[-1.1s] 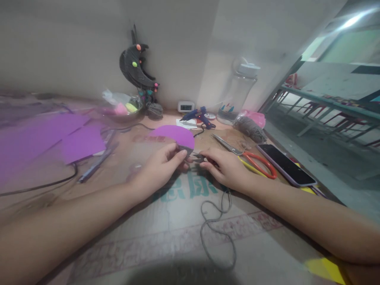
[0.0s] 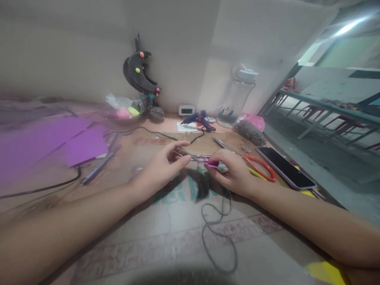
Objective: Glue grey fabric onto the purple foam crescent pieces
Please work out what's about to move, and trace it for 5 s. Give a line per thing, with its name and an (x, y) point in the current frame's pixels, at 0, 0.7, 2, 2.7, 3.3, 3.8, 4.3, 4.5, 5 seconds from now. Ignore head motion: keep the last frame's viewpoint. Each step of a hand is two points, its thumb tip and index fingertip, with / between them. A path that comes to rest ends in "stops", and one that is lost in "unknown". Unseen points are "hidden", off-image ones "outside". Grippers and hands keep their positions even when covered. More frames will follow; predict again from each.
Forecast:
blue hot glue gun: (199, 119) (199, 119) (199, 119) (199, 119) (197, 118) (215, 114) (236, 133) (232, 140) (235, 141)
left hand: (191, 157)/(191, 145) (189, 152)/(186, 161) (191, 156)/(190, 163) (190, 157)/(191, 160) (188, 153)/(185, 161) (188, 151)/(187, 158) (188, 152)/(184, 164) (190, 153)/(187, 165) (194, 161)/(187, 174)
right hand: (209, 168)/(208, 167) (210, 165)/(199, 157) (218, 205)/(229, 208) (224, 144)/(221, 141) (199, 128)/(201, 124) (209, 123)/(212, 126) (220, 145)/(218, 148) (217, 152)/(219, 155) (218, 152)/(222, 157)

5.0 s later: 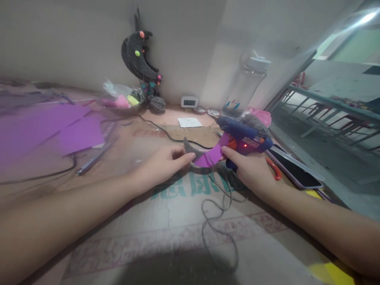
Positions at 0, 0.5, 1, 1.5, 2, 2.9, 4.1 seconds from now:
purple foam crescent with grey tip: (206, 160) (207, 157) (210, 159) (208, 159) (209, 158) (203, 157) (191, 138)
blue hot glue gun: (243, 135) (246, 134) (247, 133) (245, 135) (242, 135) (238, 135) (272, 141)
left hand: (196, 155)/(188, 168) (191, 158)/(194, 165) (193, 150)/(192, 164) (196, 156)/(191, 169) (194, 155)/(193, 169) (194, 152)/(195, 157) (184, 140)/(181, 145)

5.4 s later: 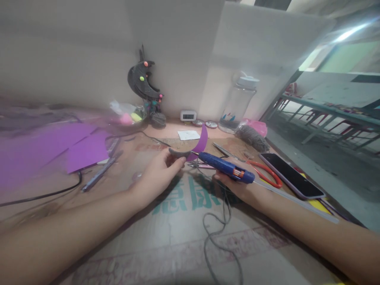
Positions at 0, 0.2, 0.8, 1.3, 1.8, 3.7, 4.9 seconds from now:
purple foam crescent with grey tip: (197, 149) (197, 149) (197, 149) (197, 149) (197, 150) (202, 162) (201, 166)
blue hot glue gun: (226, 167) (227, 167) (226, 167) (226, 167) (226, 168) (206, 128) (206, 128)
left hand: (185, 158)/(184, 158) (185, 158)/(185, 158) (186, 158)/(185, 158) (185, 158)/(184, 157) (185, 159)/(184, 158) (189, 164)/(190, 167) (188, 165)/(189, 167)
right hand: (216, 173)/(218, 172) (215, 173)/(217, 171) (216, 173)/(218, 172) (217, 173)/(221, 175) (216, 173)/(221, 174) (205, 133)/(207, 132) (211, 168)/(213, 174)

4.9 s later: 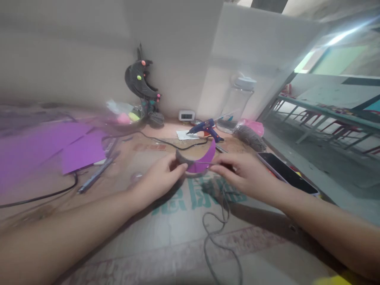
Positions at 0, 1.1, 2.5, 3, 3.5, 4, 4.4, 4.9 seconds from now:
purple foam crescent with grey tip: (199, 165) (207, 179) (206, 176) (201, 186) (201, 186) (202, 190) (197, 186) (198, 187)
left hand: (187, 165)/(188, 167) (191, 173)/(200, 170) (191, 172)/(196, 172) (192, 169)/(194, 163) (193, 171)/(195, 168) (193, 178)/(199, 171) (192, 166)/(189, 174) (192, 164)/(188, 175)
right hand: (211, 168)/(212, 174) (205, 169)/(194, 164) (208, 164)/(200, 166) (204, 179)/(205, 174) (206, 169)/(206, 171) (203, 174)/(202, 176) stops

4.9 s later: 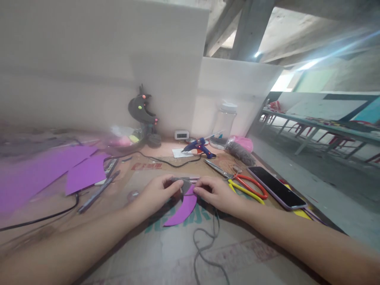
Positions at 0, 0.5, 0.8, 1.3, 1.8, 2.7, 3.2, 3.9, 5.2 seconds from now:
purple foam crescent with grey tip: (189, 203) (186, 204) (187, 205) (186, 208) (185, 199) (179, 202) stops
blue hot glue gun: (198, 146) (198, 146) (198, 145) (201, 139) (226, 170) (212, 200) (213, 199) (213, 200) (214, 197)
right hand: (194, 189)/(195, 194) (212, 161)/(208, 160) (207, 152)/(207, 145) (200, 147)/(201, 149) (217, 178)/(215, 179) (206, 207)/(209, 204) (206, 205)/(211, 204) (205, 207)/(212, 204) (207, 204)/(214, 203)

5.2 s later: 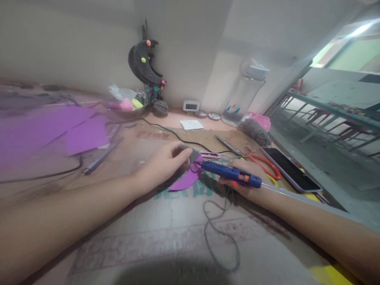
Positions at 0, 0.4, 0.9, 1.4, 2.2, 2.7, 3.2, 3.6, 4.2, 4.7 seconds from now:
blue hot glue gun: (230, 173) (231, 172) (232, 168) (233, 167) (232, 165) (248, 148) (249, 108) (206, 115) stops
right hand: (219, 179)/(226, 179) (219, 178)/(228, 178) (222, 172)/(231, 175) (222, 170)/(232, 175) (222, 169)/(232, 172) (237, 153)/(234, 157) (237, 117)/(234, 118) (204, 122)/(206, 121) (215, 143)/(210, 135) (206, 168)/(204, 155)

